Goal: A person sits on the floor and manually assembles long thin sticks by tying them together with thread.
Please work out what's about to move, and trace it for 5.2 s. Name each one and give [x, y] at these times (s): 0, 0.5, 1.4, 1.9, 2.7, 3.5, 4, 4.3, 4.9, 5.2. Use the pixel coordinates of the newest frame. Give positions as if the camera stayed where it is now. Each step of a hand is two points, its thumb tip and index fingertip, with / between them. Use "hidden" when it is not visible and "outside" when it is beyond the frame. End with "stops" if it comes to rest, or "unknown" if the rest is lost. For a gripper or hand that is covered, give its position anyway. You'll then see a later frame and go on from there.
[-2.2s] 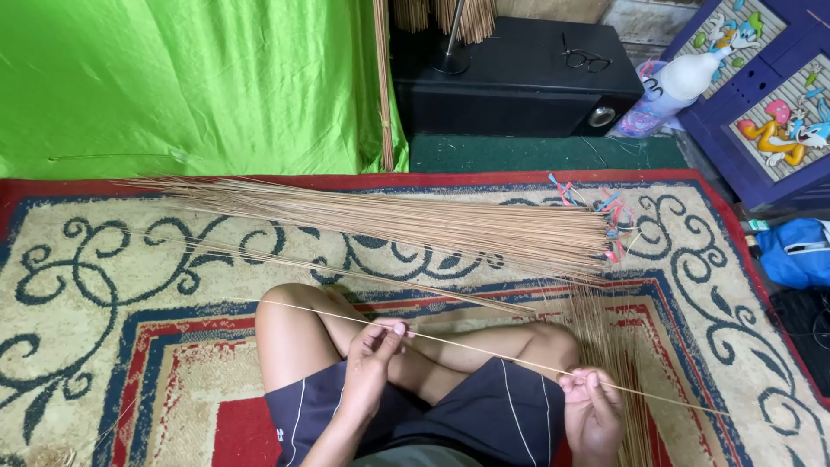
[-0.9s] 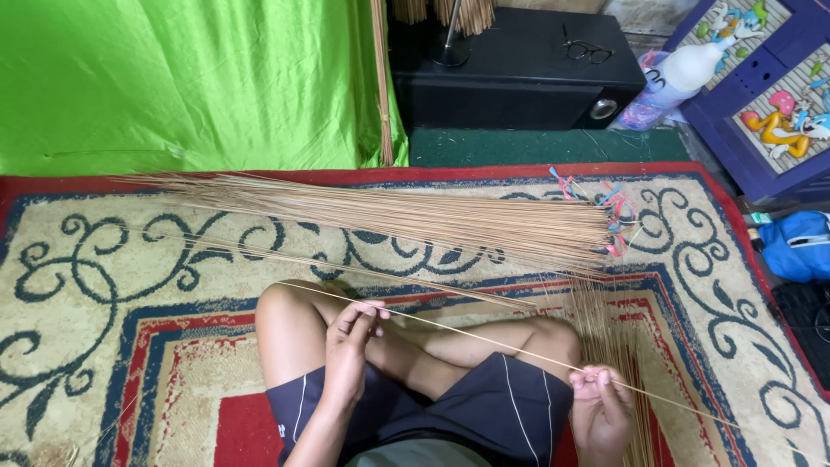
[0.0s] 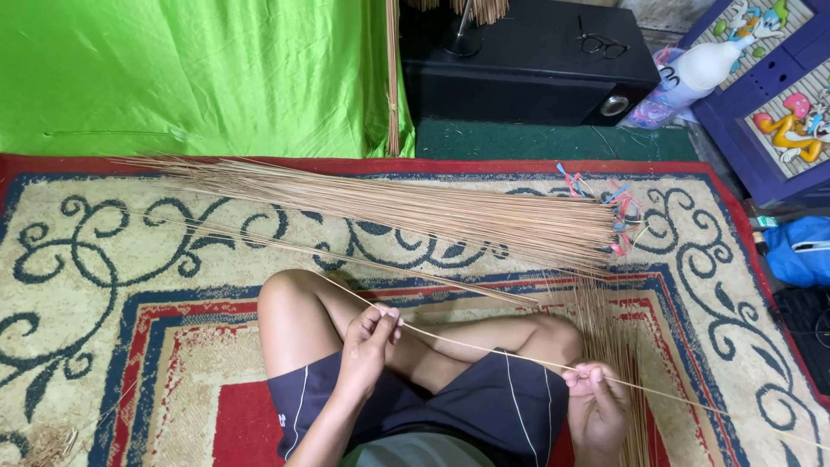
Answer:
long thin tan stick: [538, 362] [522, 356] [441, 323] [500, 340] [474, 328] [469, 328] [464, 327] [457, 323] [433, 315] [436, 317]
left hand: [394, 310]/[398, 327] [405, 316]/[405, 329] [372, 298]/[386, 304] [302, 286]/[312, 291] [358, 296]/[371, 310] [352, 294]/[356, 299] [357, 298]/[357, 295] [352, 297]/[352, 290] [321, 290]/[321, 279] [335, 293]/[336, 288]
right hand: [598, 374]/[582, 369] [592, 376]/[578, 369] [606, 371]/[587, 365] [692, 395]/[673, 387] [669, 387]/[660, 378] [666, 389]/[652, 378] [673, 390]/[657, 386] [678, 390]/[657, 380] stops

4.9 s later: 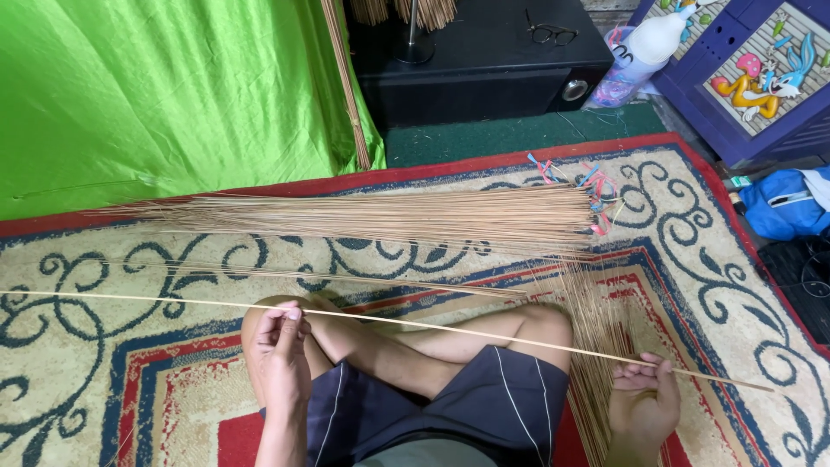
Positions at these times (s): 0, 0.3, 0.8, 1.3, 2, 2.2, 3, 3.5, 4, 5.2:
long thin tan stick: [409, 323] [413, 324] [412, 318] [406, 325] [367, 325] [359, 324] [343, 325] [332, 322] [329, 323] [329, 329]
left hand: [294, 314]/[294, 303] [308, 315]/[310, 310] [301, 313]/[305, 308] [324, 316]/[330, 311] [361, 322]/[367, 324] [348, 320]/[356, 322] [372, 327]/[378, 332] [354, 323]/[362, 325] [347, 322]/[352, 321] [380, 332]/[387, 337]
right hand: [668, 362]/[648, 358] [663, 360]/[642, 356] [653, 360]/[639, 355] [641, 358]/[627, 354] [603, 361]/[595, 355] [620, 365]/[599, 365] [593, 362]/[576, 357] [610, 362]/[591, 357] [601, 360]/[587, 355] [588, 361]/[573, 358]

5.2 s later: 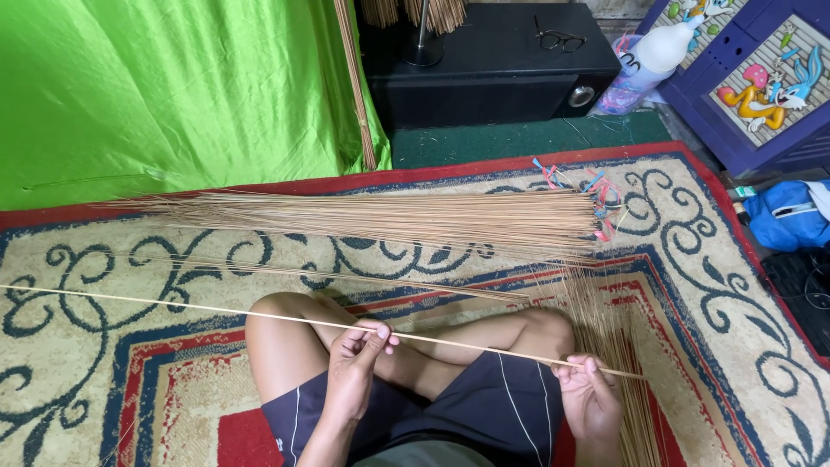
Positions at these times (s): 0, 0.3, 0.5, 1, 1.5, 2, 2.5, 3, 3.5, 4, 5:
long thin tan stick: [335, 324] [335, 328] [334, 330] [335, 326] [333, 330] [335, 327] [329, 324] [324, 319] [307, 310] [315, 261] [322, 270]
left hand: [385, 328]/[392, 334] [391, 331]/[398, 335] [387, 330]/[394, 330] [389, 331]/[396, 337] [386, 329]/[393, 337] [376, 326]/[382, 333] [364, 325]/[367, 329] [358, 320]/[362, 317] [362, 310]/[368, 314] [376, 267]/[375, 264] [376, 268]/[379, 278]
right hand: [591, 364]/[576, 360] [584, 365]/[569, 360] [579, 362]/[569, 357] [586, 367]/[570, 362] [581, 357]/[563, 356] [605, 361]/[590, 357] [616, 364]/[604, 359] [627, 366]/[614, 357] [602, 354]/[599, 347] [554, 301]/[554, 291] [516, 295]/[519, 297]

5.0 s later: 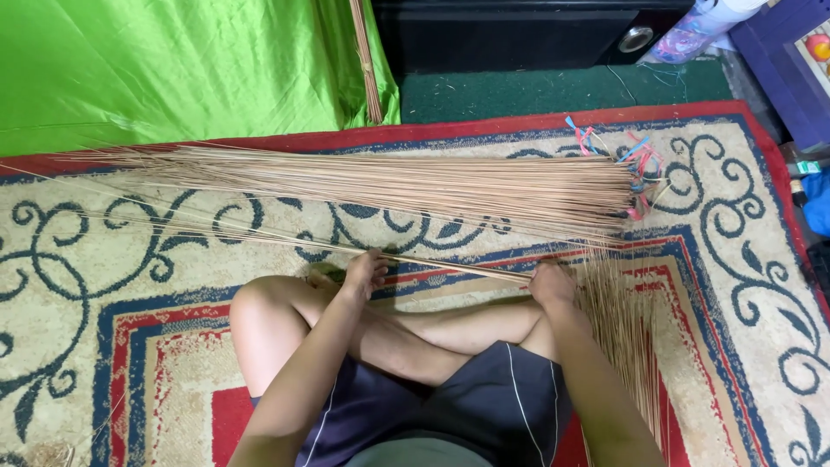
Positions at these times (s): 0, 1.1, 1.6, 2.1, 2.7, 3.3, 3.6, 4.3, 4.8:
long thin tan stick: hidden hidden hidden hidden hidden hidden hidden [421, 241] [397, 241]
left hand: [378, 248]/[381, 257] [383, 264]/[382, 251] [377, 261]/[378, 252] [378, 258]/[379, 249] [378, 258]/[378, 249] [384, 263]/[380, 248] [395, 235]/[396, 225] [393, 238]/[397, 233] [358, 228]/[354, 218]
right hand: [530, 281]/[533, 282] [532, 284]/[534, 279] [533, 282]/[534, 279] [534, 281]/[534, 278] [524, 281]/[528, 263] [510, 274]/[518, 267] [509, 255]/[515, 240] [508, 263]/[510, 253] [529, 261]/[530, 256]

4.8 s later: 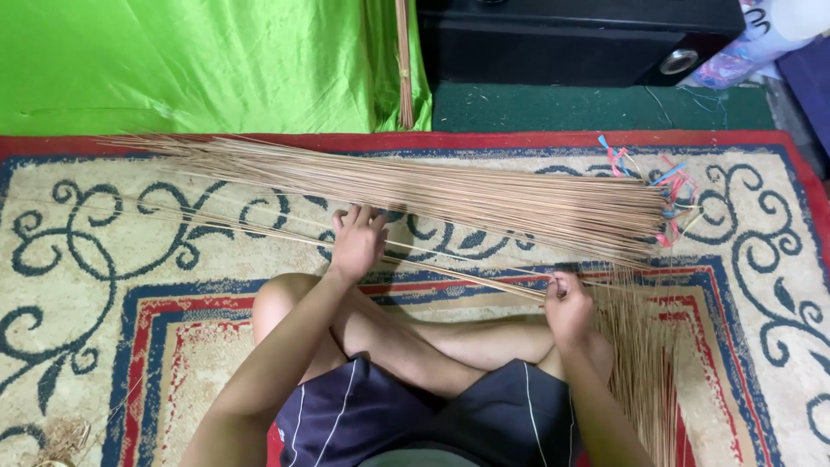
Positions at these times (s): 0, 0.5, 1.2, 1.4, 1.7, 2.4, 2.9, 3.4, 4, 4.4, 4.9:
long thin tan stick: [421, 250] [420, 249] [424, 257] [434, 261] [429, 270] [424, 267] [423, 267] [428, 270] [474, 287] [497, 291] [520, 300]
left hand: [384, 235]/[382, 224] [389, 248]/[393, 251] [400, 257]/[398, 260] [402, 261]/[393, 269] [401, 268]/[400, 268] [373, 244]/[345, 241] [386, 245]/[390, 254] [399, 251]/[402, 260] [427, 274]/[425, 275] [420, 268]/[419, 270] [425, 275]/[424, 275]
right hand: [554, 282]/[556, 277] [562, 289]/[582, 269] [569, 300]/[557, 269] [560, 294]/[547, 280] [550, 303]/[536, 287] [554, 294]/[535, 283] [550, 296]/[533, 286] [549, 294]/[538, 288] [535, 295]/[524, 289] [531, 298]/[523, 291] [529, 298]/[519, 292]

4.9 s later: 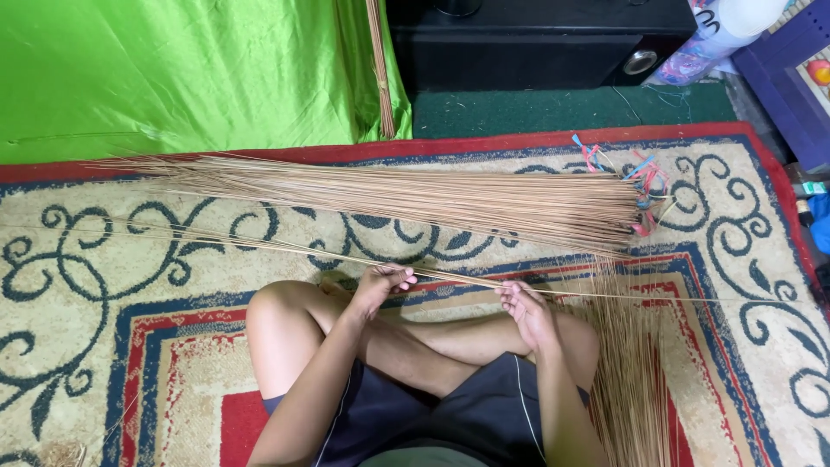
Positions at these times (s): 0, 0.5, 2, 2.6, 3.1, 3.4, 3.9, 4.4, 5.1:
long thin tan stick: [506, 288] [509, 285] [522, 291] [478, 278] [469, 280] [456, 273] [442, 273] [417, 269] [417, 266]
left hand: [414, 270]/[413, 271] [408, 266]/[411, 270] [396, 261]/[402, 265] [383, 255]/[390, 258] [396, 260]/[402, 265] [381, 253]/[390, 259] [392, 256]/[399, 265] [385, 254]/[391, 266] [378, 252]/[386, 265]
right hand: [515, 286]/[505, 281] [528, 285]/[519, 283] [521, 286]/[507, 282] [535, 282]/[521, 277] [522, 286]/[511, 282] [532, 281]/[517, 276] [523, 286]/[511, 281] [526, 285]/[516, 281] [535, 281]/[525, 278]

